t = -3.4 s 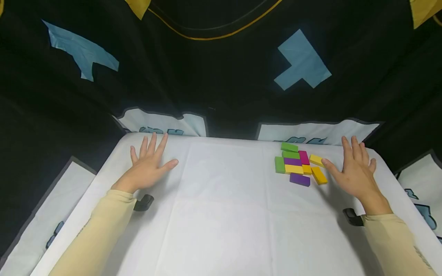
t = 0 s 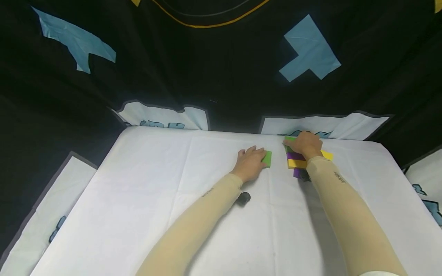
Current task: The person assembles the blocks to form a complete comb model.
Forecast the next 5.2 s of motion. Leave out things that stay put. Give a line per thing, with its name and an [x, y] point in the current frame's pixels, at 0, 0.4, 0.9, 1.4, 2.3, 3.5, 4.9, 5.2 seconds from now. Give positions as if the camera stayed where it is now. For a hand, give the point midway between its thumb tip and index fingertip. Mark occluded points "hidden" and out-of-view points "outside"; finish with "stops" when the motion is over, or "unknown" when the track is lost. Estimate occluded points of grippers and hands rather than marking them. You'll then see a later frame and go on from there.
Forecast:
green rectangular block: [267, 159] [252, 158] [242, 156] stops
green rectangular block: [291, 140] [289, 139] [275, 139] [259, 140] [246, 141] [243, 141] stops
left hand: [261, 157] [247, 157] [237, 156] stops
right hand: [287, 143] [285, 143] [270, 143] [255, 140] [243, 140] [238, 139] stops

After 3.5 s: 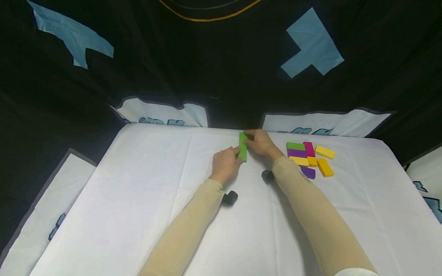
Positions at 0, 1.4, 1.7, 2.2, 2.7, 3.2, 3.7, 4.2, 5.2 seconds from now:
left hand: [236, 152] [236, 152] [236, 152] [235, 150] [233, 143] [235, 140] [238, 142] stops
right hand: [239, 136] [238, 136] [238, 136] [244, 134] [271, 136] [295, 149] [300, 167] [298, 175] [296, 166]

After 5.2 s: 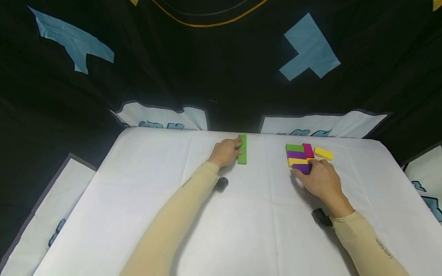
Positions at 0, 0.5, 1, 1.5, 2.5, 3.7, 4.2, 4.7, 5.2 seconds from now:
purple rectangular block: [302, 169] [285, 166] [270, 170] [255, 174] [245, 175] [243, 172] stops
right hand: [296, 167] [279, 166] [264, 171] [249, 173] [238, 174] stops

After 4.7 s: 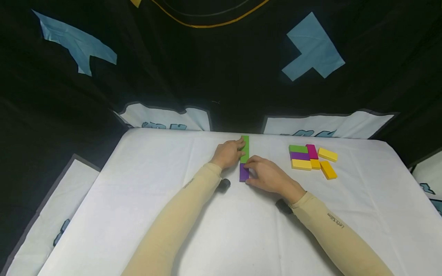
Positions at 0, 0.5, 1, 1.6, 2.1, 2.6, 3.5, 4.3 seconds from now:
right hand: [240, 174] [240, 174] [240, 173] [263, 160] [287, 154] [298, 152] [300, 160] [298, 164]

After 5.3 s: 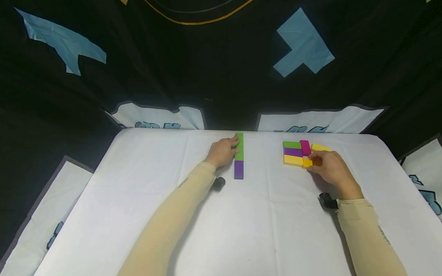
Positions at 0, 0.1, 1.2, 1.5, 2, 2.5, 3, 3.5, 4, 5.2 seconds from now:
small orange-yellow square block: [307, 163] [307, 162] [304, 156] [292, 155] [275, 161] [265, 168] [253, 174] [244, 180] [243, 184] [239, 185]
right hand: [301, 164] [301, 163] [297, 156] [285, 156] [268, 163] [258, 169] [246, 176] [238, 182] [238, 190] [235, 187]

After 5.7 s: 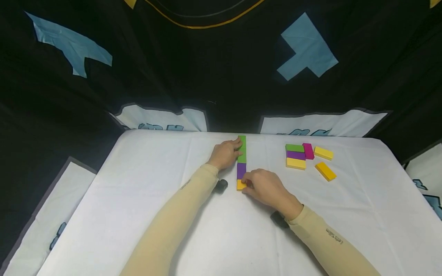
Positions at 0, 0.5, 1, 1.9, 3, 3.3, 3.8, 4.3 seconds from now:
right hand: [238, 187] [238, 186] [253, 168] [296, 147] [288, 164] [290, 168] [286, 168] [286, 169]

